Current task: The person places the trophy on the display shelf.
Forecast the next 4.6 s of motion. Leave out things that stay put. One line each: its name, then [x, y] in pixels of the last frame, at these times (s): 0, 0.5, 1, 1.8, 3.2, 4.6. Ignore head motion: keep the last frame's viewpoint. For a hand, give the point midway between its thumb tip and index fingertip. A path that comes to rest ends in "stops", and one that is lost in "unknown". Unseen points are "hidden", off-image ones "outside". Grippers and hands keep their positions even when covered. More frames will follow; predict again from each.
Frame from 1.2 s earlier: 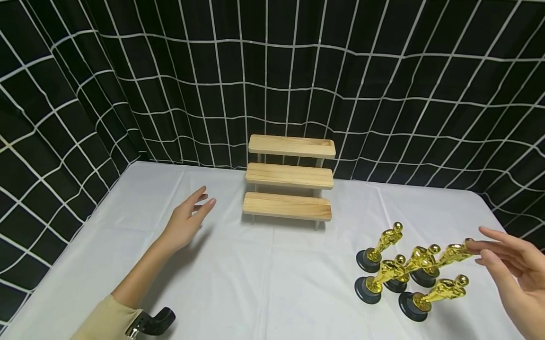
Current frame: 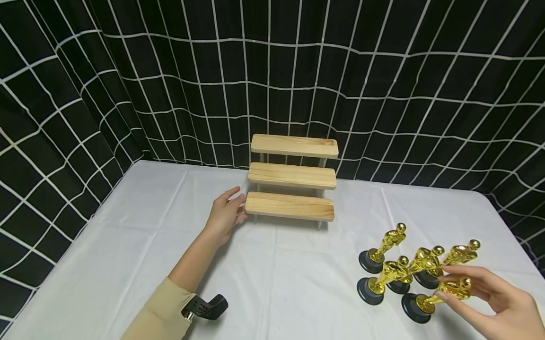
gold statuette trophy with black base: [438, 297] [438, 297] [450, 291] [465, 272] [455, 223] [383, 173]
left hand: [256, 190] [263, 194] [263, 200] stops
right hand: [439, 271] [444, 275] [448, 264] [464, 240] [460, 193] [394, 152]

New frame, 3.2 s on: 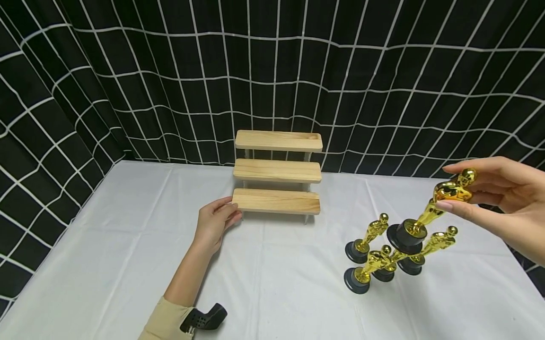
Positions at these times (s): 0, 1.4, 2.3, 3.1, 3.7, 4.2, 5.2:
gold statuette trophy with black base: [431, 212] [363, 166] [334, 141] [307, 123] [292, 113] [279, 104] [265, 109]
right hand: [436, 183] [374, 145] [342, 118] [314, 103] [302, 96] [289, 86] [275, 93]

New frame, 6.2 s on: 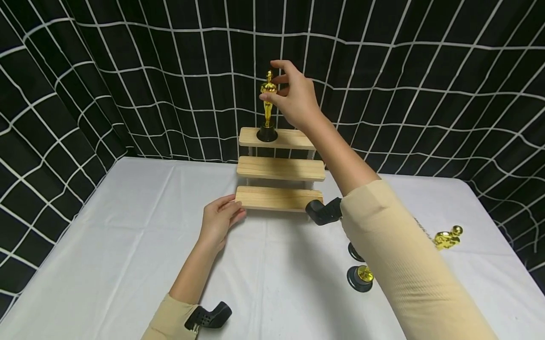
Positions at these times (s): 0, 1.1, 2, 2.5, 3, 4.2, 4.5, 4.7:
right hand: [279, 88] [284, 108] [283, 142] [288, 160] [300, 174] [351, 203] [362, 207] [366, 212]

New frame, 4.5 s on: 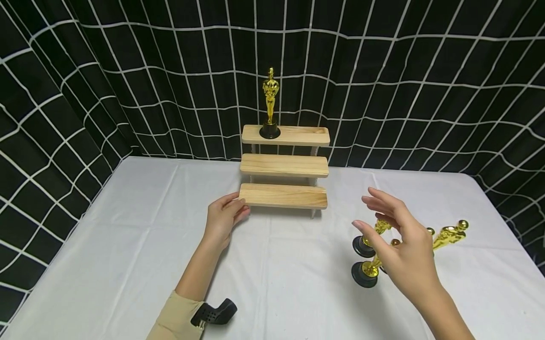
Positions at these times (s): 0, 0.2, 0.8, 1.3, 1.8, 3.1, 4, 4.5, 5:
gold statuette trophy with black base: [377, 262] [377, 262] [377, 262] [377, 262] [378, 262] [376, 254] [369, 235] [360, 225] [352, 216]
right hand: [366, 203] [370, 208] [371, 220] [378, 229] [383, 238] [386, 231] [379, 215] [370, 205] [361, 196]

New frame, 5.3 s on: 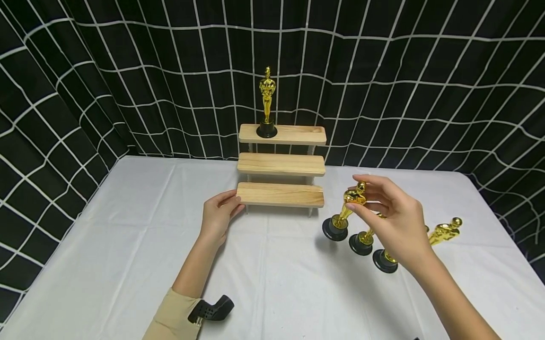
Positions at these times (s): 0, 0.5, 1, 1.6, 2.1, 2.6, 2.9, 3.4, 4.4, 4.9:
gold statuette trophy with black base: [346, 210] [343, 204] [339, 198] [334, 186] [332, 175] [330, 161] [328, 157] [328, 148] [326, 127] [319, 113]
right hand: [355, 190] [352, 184] [348, 179] [344, 167] [341, 157] [338, 144] [336, 139] [336, 130] [335, 110] [327, 95]

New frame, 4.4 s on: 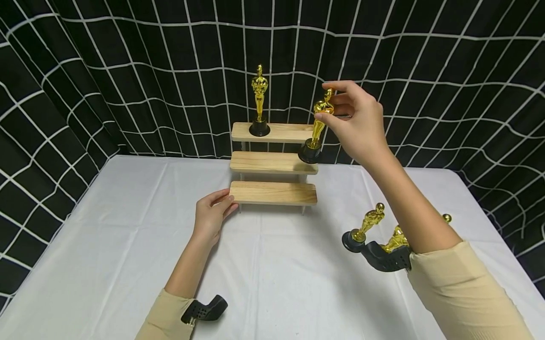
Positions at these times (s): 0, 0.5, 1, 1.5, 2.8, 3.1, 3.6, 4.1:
gold statuette trophy with black base: [318, 126] [311, 111] [307, 104] [301, 100] stops
right hand: [327, 108] [320, 93] [316, 88] [309, 84] [312, 82] [314, 82] [317, 90] [319, 104]

